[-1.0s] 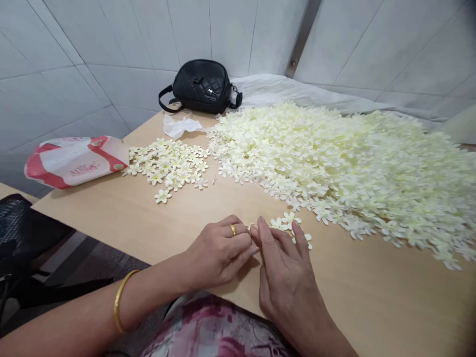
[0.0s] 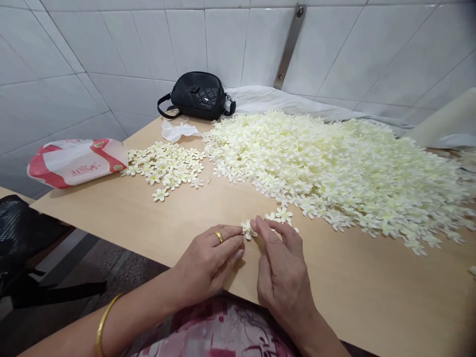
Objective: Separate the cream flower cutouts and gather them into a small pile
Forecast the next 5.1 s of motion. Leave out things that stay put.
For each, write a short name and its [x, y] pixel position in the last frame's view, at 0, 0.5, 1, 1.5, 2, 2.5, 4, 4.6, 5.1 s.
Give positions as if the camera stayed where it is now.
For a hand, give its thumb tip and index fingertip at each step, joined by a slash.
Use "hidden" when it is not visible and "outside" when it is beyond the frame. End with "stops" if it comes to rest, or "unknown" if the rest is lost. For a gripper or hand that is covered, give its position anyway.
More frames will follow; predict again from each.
cream flower cutout: [248, 230] [272, 216] [245, 224] [255, 217] [255, 217] [256, 215] hidden [257, 216] [252, 217]
cream flower cutout: [160, 194] [160, 194] [160, 194] [164, 196] [245, 225] [246, 223] hidden [248, 224] hidden
small bunch of cream flower cutouts: [282, 217] [282, 217] [282, 217] [282, 217] [282, 217] [282, 217] [282, 217] [282, 217] [272, 222]
left hand: [237, 256]/[253, 246] [269, 209]/[275, 208] [215, 226]/[221, 226] [161, 201]/[164, 200] [242, 225]/[248, 213] [228, 245]/[257, 227] [231, 230]/[253, 206] [239, 240]/[249, 243] [241, 213]/[242, 221]
right hand: [269, 254]/[255, 220] [261, 250]/[247, 222] [262, 247]/[247, 224] [260, 244]/[255, 220] [278, 245]/[271, 218] [270, 245]/[261, 216] [258, 235]/[247, 199] [314, 255]/[300, 231] [287, 241]/[277, 220]

